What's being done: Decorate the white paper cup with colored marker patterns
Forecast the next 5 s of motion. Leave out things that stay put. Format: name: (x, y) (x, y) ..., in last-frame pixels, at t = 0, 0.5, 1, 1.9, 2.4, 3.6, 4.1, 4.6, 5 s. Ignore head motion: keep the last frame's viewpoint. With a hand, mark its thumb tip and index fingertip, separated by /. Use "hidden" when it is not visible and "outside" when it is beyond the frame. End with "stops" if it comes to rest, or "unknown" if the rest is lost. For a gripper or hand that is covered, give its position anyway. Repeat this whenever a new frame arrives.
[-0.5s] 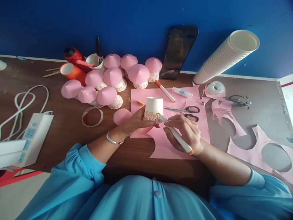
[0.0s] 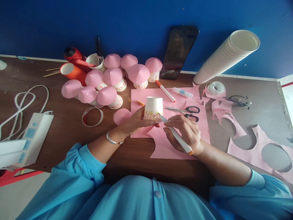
white paper cup with drawn patterns: (153, 109) (153, 109) (154, 109) (153, 109) (155, 112) (149, 106) (148, 105) (151, 108) (152, 111)
white marker with orange end: (177, 136) (176, 137) (179, 138) (184, 119) (176, 114) (192, 103) (186, 104) (187, 105) (191, 105)
left hand: (159, 122)/(161, 114) (158, 122)/(161, 116) (158, 123)/(159, 112) (157, 125)/(157, 107) (158, 130)/(161, 108) (158, 124)/(148, 100) (160, 120)/(147, 99) (160, 120)/(150, 100) (160, 124)/(149, 96)
right hand: (167, 126)/(164, 124) (166, 127)/(163, 126) (168, 131)/(166, 127) (172, 119)/(171, 114) (157, 128)/(165, 108) (185, 101)/(181, 96) (177, 103)/(176, 98) (179, 103)/(175, 98) (185, 103)/(176, 97)

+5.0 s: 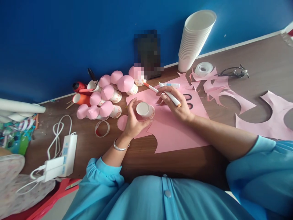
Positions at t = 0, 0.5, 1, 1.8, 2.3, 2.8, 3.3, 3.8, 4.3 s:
white paper cup with drawn patterns: (145, 111) (146, 111) (146, 111) (146, 111) (146, 112) (138, 109) (137, 109) stops
white marker with orange end: (170, 95) (178, 87) (170, 94) (163, 96) (163, 96) (163, 96) (161, 96) (162, 98) (162, 99)
left hand: (154, 120)/(138, 99) (131, 118)/(121, 107) (123, 128)/(123, 122) (133, 113)/(137, 103) (149, 117)/(142, 102) (134, 111)/(130, 99) (134, 113)/(130, 100) (137, 113)/(132, 102) (137, 114)/(132, 101)
right hand: (162, 96)/(157, 92) (172, 83)/(169, 85) (163, 96)/(161, 90) (160, 100)/(156, 94) (158, 100)/(156, 94) (158, 100)/(156, 95) (159, 100)/(156, 94) (157, 101)/(156, 97) (157, 101)/(156, 97)

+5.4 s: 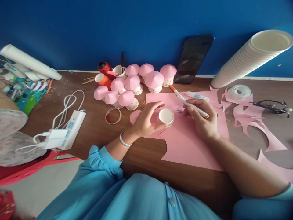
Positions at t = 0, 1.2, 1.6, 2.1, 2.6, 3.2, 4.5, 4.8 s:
white marker with orange end: (195, 108) (191, 107) (186, 107) (187, 107) (187, 107) (193, 103) (189, 133) (188, 130)
small orange marker cap: hidden hidden hidden (159, 97) (164, 100) (168, 95) stops
left hand: (168, 127)/(165, 102) (160, 121)/(160, 101) (149, 109)/(154, 106) (161, 100)/(159, 98) (166, 101)/(164, 98) (156, 119)/(165, 102) (169, 117)/(167, 111) (171, 117)/(170, 111)
right hand: (188, 107)/(187, 104) (188, 108)/(186, 103) (189, 108)/(184, 105) (185, 107)/(182, 106) (187, 106)/(183, 105) (191, 105)/(188, 102) (178, 130)/(176, 126) (178, 126)/(175, 123)

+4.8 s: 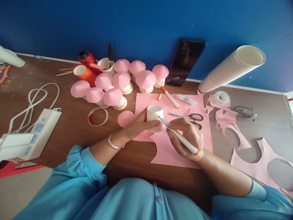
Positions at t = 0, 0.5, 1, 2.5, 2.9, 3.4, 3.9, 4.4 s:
white marker with orange end: (180, 136) (175, 138) (175, 137) (182, 128) (181, 130) (181, 132) (182, 133) (175, 143)
left hand: (163, 121)/(161, 114) (164, 124)/(160, 114) (164, 122)/(161, 115) (160, 121)/(161, 118) (157, 120)/(161, 116) (157, 119)/(160, 116) (156, 119)/(159, 114) (159, 121)/(157, 111)
right hand: (170, 131)/(167, 128) (166, 132)/(163, 129) (166, 130)/(164, 129) (172, 123)/(172, 121) (171, 125)/(171, 124) (171, 127)/(171, 126) (173, 127)/(172, 126) (165, 135)/(163, 133)

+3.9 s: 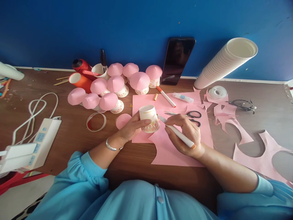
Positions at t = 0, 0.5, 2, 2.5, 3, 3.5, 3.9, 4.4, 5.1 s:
white marker with orange end: (178, 133) (171, 144) (168, 142) (169, 141) (171, 139) (173, 135) (173, 133) (180, 128) (174, 126)
left hand: (152, 120)/(155, 114) (155, 122)/(154, 112) (154, 124)/(154, 114) (153, 124)/(155, 113) (151, 123)/(155, 109) (148, 122)/(153, 110) (148, 122)/(154, 113) (147, 122)/(154, 112) (146, 120)/(152, 107)
right hand: (168, 128)/(167, 126) (161, 135)/(158, 134) (159, 135)/(156, 131) (159, 137)/(156, 131) (162, 132)/(159, 130) (164, 128)/(162, 127) (164, 127)/(162, 127) (170, 127)/(169, 122) (161, 122)/(163, 120)

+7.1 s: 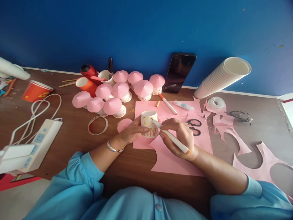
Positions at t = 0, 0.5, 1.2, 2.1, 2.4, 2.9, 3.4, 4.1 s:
white marker with orange end: (172, 137) (173, 136) (173, 137) (170, 139) (171, 138) (172, 136) (169, 143) (168, 140)
left hand: (150, 129)/(155, 119) (148, 128)/(154, 116) (148, 128)/(153, 119) (151, 129)/(154, 118) (150, 128)/(153, 117) (148, 126)/(155, 113) (152, 128)/(155, 115) (154, 129)/(156, 118)
right hand: (161, 132)/(161, 130) (163, 131)/(163, 130) (164, 132)/(163, 130) (161, 133)/(160, 133) (161, 132)/(161, 132) (162, 130)/(162, 129) (159, 137)/(158, 135) (159, 133)/(158, 133)

